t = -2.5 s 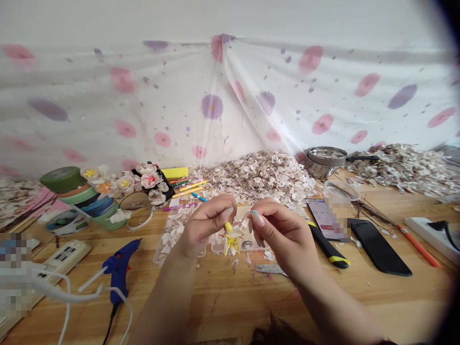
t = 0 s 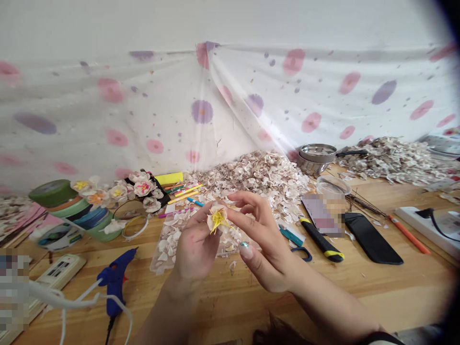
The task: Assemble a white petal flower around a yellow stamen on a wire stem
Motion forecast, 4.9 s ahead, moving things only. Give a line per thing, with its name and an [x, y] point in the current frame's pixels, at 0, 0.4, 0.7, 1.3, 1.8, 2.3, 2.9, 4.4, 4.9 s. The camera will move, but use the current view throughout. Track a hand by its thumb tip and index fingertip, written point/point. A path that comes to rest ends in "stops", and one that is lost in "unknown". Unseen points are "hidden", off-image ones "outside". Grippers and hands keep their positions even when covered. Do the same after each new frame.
white flower with yellow stamen on wire stem: [217, 219] [219, 219] [221, 219] [227, 199] [231, 206] [233, 208] [238, 224] hidden hidden
left hand: [226, 214]/[222, 218] [226, 212]/[224, 210] [225, 211]/[224, 215] [232, 208]/[232, 233] [235, 225]/[233, 245] [239, 235]/[232, 252] [243, 235]/[229, 271] unknown
right hand: [242, 254]/[218, 212] [242, 250]/[221, 213] [240, 249]/[221, 212] [256, 212]/[244, 204] [255, 215]/[242, 209] [257, 221]/[243, 215] [273, 238]/[256, 231] [263, 276]/[246, 258] [273, 293]/[268, 324]

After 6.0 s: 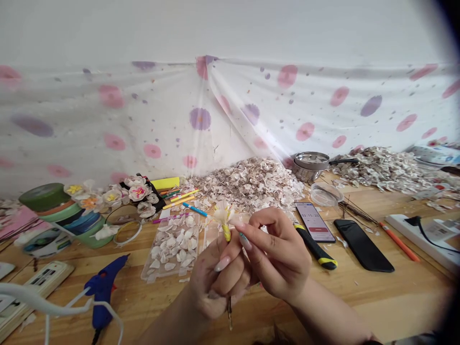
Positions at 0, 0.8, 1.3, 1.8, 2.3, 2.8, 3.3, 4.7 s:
white flower with yellow stamen on wire stem: [225, 223] [229, 230] [228, 230] [227, 237] [228, 239] hidden hidden [232, 248]
left hand: [237, 245]/[219, 266] [237, 243]/[226, 279] [232, 239]/[228, 280] [232, 245]/[228, 285] [239, 249]/[230, 289] unknown
right hand: [250, 239]/[233, 225] [257, 246]/[235, 233] [254, 248]/[232, 238] [256, 255]/[237, 249] [258, 253]/[237, 244] [258, 253]/[238, 237] [256, 254]/[237, 236] [246, 264]/[227, 248]

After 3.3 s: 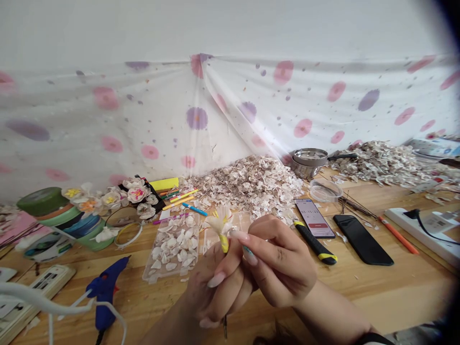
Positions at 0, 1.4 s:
right hand: [254, 252]/[232, 235] [243, 262]/[224, 247]

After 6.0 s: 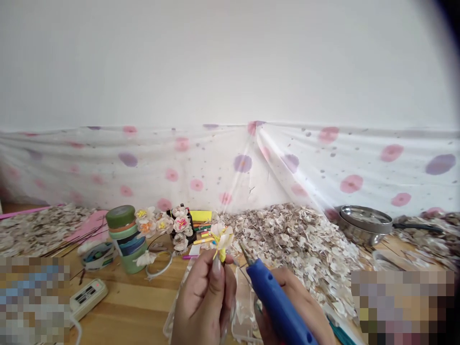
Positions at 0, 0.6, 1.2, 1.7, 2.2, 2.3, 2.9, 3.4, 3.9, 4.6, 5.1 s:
white flower with yellow stamen on wire stem: [222, 244] [229, 236] [223, 231] [231, 232] stops
blue hot glue gun: hidden [273, 305] [268, 308] [273, 305] [276, 306] [277, 307] [278, 302] [281, 299] [282, 297] [272, 299] [260, 308]
left hand: [227, 254]/[231, 260] [233, 251]/[230, 256] [228, 247]/[221, 253] [236, 253]/[229, 257] [239, 253]/[230, 256] [240, 254]/[231, 257] [240, 255]/[230, 258] [240, 253]/[230, 256] [241, 253]/[232, 259] [239, 250]/[232, 260] [238, 252]/[230, 257]

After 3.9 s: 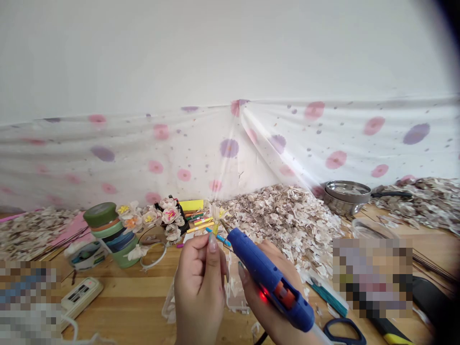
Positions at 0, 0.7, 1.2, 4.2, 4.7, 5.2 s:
white flower with yellow stamen on wire stem: [216, 220] [216, 220] [214, 220] hidden hidden [290, 267]
blue hot glue gun: [264, 273] [258, 275] [246, 284] [115, 321] stops
right hand: [246, 260]/[261, 288] [244, 262]/[254, 284] [236, 288]/[247, 286] [207, 289]/[202, 288] [207, 289]/[202, 293] [214, 299]/[207, 305]

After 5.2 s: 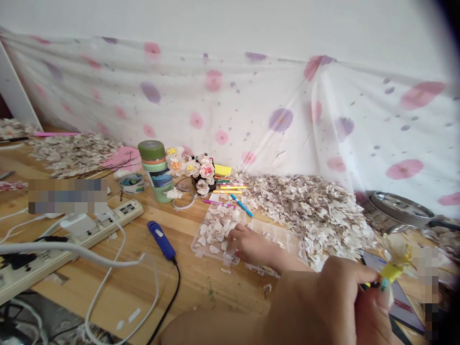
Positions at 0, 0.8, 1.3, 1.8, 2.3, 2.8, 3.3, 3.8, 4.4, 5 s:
white flower with yellow stamen on wire stem: [394, 263] [311, 204] [274, 177] [271, 183] [270, 183] [251, 190] [241, 188] [241, 188] [248, 190] [297, 198]
white petal: hidden hidden [263, 212] [308, 202] [293, 207] hidden hidden hidden hidden hidden
white petal: hidden hidden hidden hidden hidden hidden hidden hidden [267, 205] [336, 208]
right hand: [236, 253]/[229, 255] [230, 243]/[228, 245] [259, 210]/[259, 211] [316, 205]/[309, 205] [294, 207]/[290, 207] [218, 238]/[221, 239] [234, 248]/[226, 248] [227, 244]/[227, 245] [267, 206]/[263, 210] [344, 213]/[338, 215]

